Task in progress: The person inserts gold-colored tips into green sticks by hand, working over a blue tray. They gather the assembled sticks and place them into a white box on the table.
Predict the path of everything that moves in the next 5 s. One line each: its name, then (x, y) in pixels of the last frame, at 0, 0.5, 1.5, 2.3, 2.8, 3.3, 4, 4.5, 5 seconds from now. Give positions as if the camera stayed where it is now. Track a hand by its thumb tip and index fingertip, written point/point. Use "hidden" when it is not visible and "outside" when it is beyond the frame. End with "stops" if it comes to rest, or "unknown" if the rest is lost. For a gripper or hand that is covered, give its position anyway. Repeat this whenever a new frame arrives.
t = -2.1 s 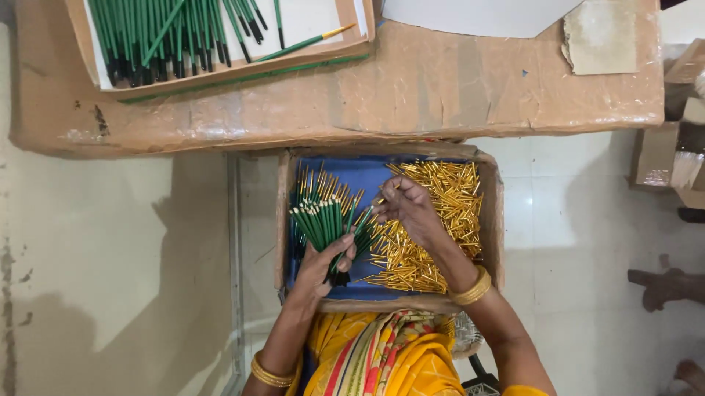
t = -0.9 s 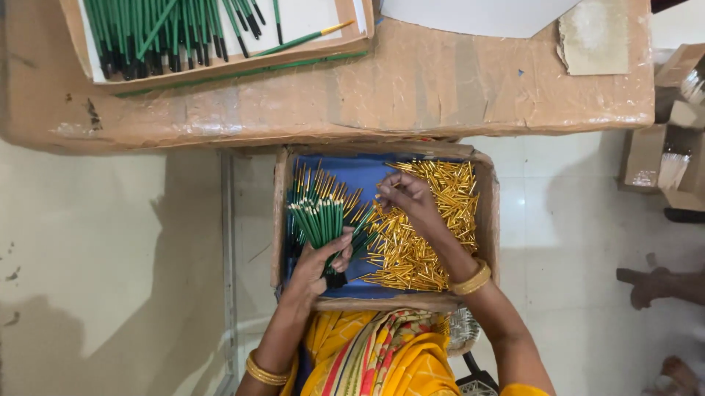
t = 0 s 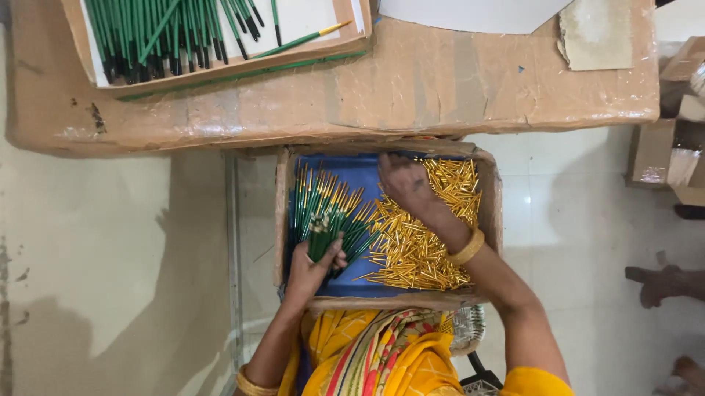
bundle of green sticks: (321, 239) (329, 232) (333, 232) (319, 239) (326, 237) (331, 255) (323, 235) (329, 251) (316, 237)
left hand: (338, 244)/(340, 239) (355, 239)/(356, 232) (357, 239)/(361, 230) (340, 245)/(343, 235) (351, 245)/(354, 234) (340, 260)/(333, 243) (347, 241)/(352, 231) (339, 259)/(335, 243) (340, 245)/(342, 231)
right hand: (387, 171)/(386, 167) (381, 202)/(380, 205) (391, 196)/(391, 196) (372, 175)/(376, 172) (380, 199)/(380, 204) (396, 196)/(391, 191) (385, 198)/(384, 200) (378, 197)/(379, 196) (383, 182)/(384, 177)

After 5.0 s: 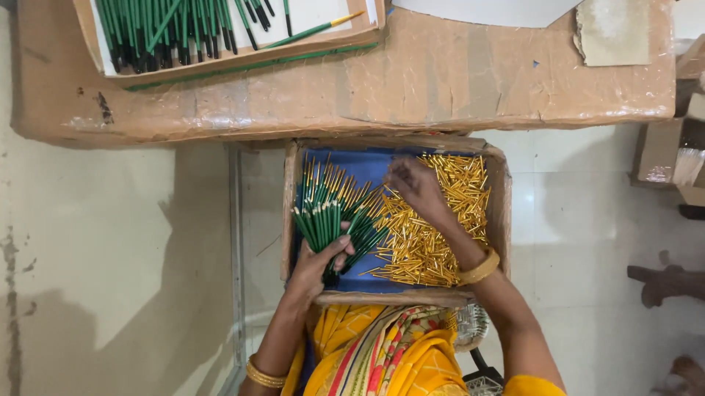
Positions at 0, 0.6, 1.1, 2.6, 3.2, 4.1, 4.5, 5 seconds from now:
bundle of green sticks: (322, 230) (337, 243) (324, 239) (329, 229) (339, 242) (339, 237) (326, 243) (326, 235)
left hand: (345, 239)/(348, 224) (349, 247)/(347, 235) (341, 243)/(345, 238) (354, 239)/(357, 227) (340, 248)/(336, 231) (360, 241)/(362, 231) (341, 249)/(340, 238) (346, 242)/(350, 229)
right hand: (390, 176)/(391, 171) (377, 205)/(377, 208) (408, 174)/(400, 164) (391, 185)/(391, 188) (394, 175)/(402, 167) (386, 202)/(383, 206) (398, 182)/(403, 180) (400, 191)/(396, 178)

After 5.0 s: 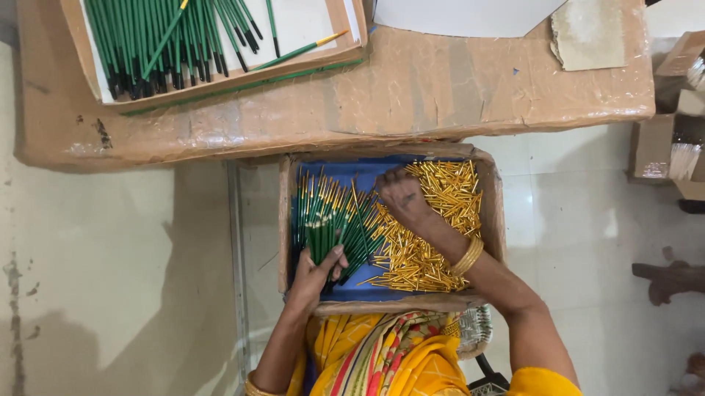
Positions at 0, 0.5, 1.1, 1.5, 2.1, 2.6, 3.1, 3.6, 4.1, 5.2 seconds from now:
bundle of green sticks: (322, 242) (330, 236) (331, 252) (324, 238) (339, 249) (322, 246) (327, 237) (326, 250) (329, 233) (310, 240)
left hand: (341, 247)/(345, 235) (352, 240)/(357, 232) (338, 258)/(332, 244) (348, 245)/(350, 233) (352, 250)/(352, 239) (340, 252)/(343, 240) (353, 246)/(357, 238) (338, 258)/(340, 247) (351, 242)/(354, 232) (328, 246)/(331, 236)
right hand: (393, 195)/(388, 182) (384, 197)/(384, 198) (398, 188)/(390, 177) (380, 191)/(379, 191) (381, 208)/(381, 214) (385, 186)/(380, 180) (376, 210)/(378, 211) (398, 184)/(405, 170) (387, 194)/(385, 195) (395, 175)/(390, 170)

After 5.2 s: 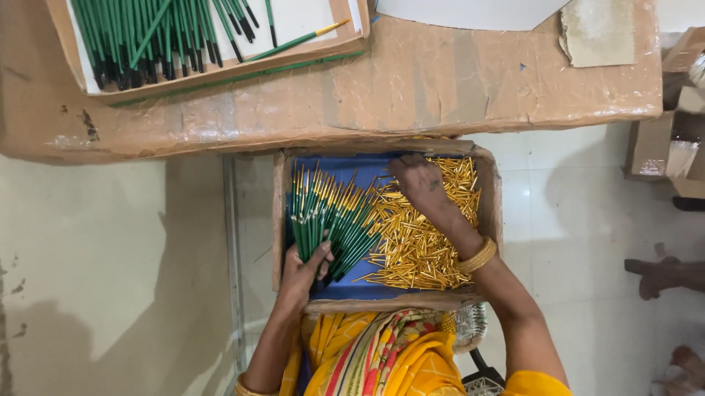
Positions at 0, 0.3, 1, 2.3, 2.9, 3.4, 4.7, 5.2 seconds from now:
bundle of green sticks: (310, 238) (309, 237) (343, 244) (327, 230) (314, 235) (320, 233) (323, 234) (331, 231)
left hand: (328, 244)/(330, 234) (327, 243)/(328, 231) (353, 247)/(353, 238) (353, 242)/(358, 232) (324, 246)/(312, 229) (340, 239)/(344, 227) (343, 240)/(346, 227) (352, 240)/(361, 232)
right hand: (398, 173)/(392, 167) (383, 182)/(380, 172) (372, 211)/(370, 216) (380, 207)/(379, 210) (394, 177)/(390, 168) (381, 182)/(382, 177) (391, 179)/(391, 176) (392, 193)/(390, 197)

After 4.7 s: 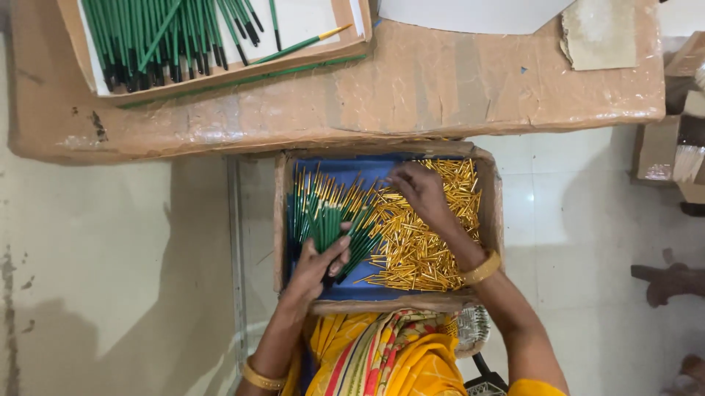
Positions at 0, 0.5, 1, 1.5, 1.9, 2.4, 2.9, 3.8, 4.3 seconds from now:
bundle of green sticks: (325, 232) (332, 230) (330, 241) (330, 240) (334, 233) (348, 246) (327, 239) (327, 252) (323, 233)
green stick with gold tip: hidden hidden hidden hidden (365, 222) (370, 233) (384, 232) stops
left hand: (344, 239)/(348, 225) (354, 238)/(362, 230) (338, 247)/(339, 236) (339, 249)/(345, 243) (350, 240)/(356, 232) (355, 250)/(359, 240) (343, 247)/(348, 233) (328, 262)/(328, 246) (341, 241)/(344, 225)
right hand: (392, 178)/(392, 175) (393, 192)/(391, 196) (399, 187)/(391, 179) (410, 177)/(401, 170) (389, 191)/(386, 191) (383, 213)/(379, 216) (384, 184)/(383, 179) (403, 185)/(391, 177) (390, 177)/(389, 172)

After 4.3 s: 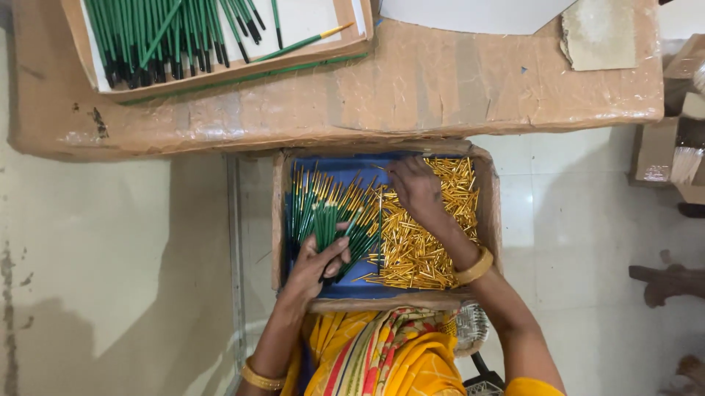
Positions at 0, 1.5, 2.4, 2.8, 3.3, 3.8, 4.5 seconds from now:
bundle of green sticks: (325, 232) (339, 234) (331, 233) (350, 227) (341, 244) (336, 234) (344, 241)
left hand: (342, 240)/(345, 225) (353, 245)/(363, 238) (346, 242)/(348, 225) (362, 238)/(371, 229) (341, 252)/(346, 235) (349, 240)/(352, 226) (349, 246)/(351, 237)
right hand: (392, 177)/(391, 171) (382, 206)/(383, 207) (401, 171)/(410, 169) (401, 198)/(401, 200) (406, 187)/(401, 184) (407, 178)/(407, 176) (392, 195)/(385, 197)

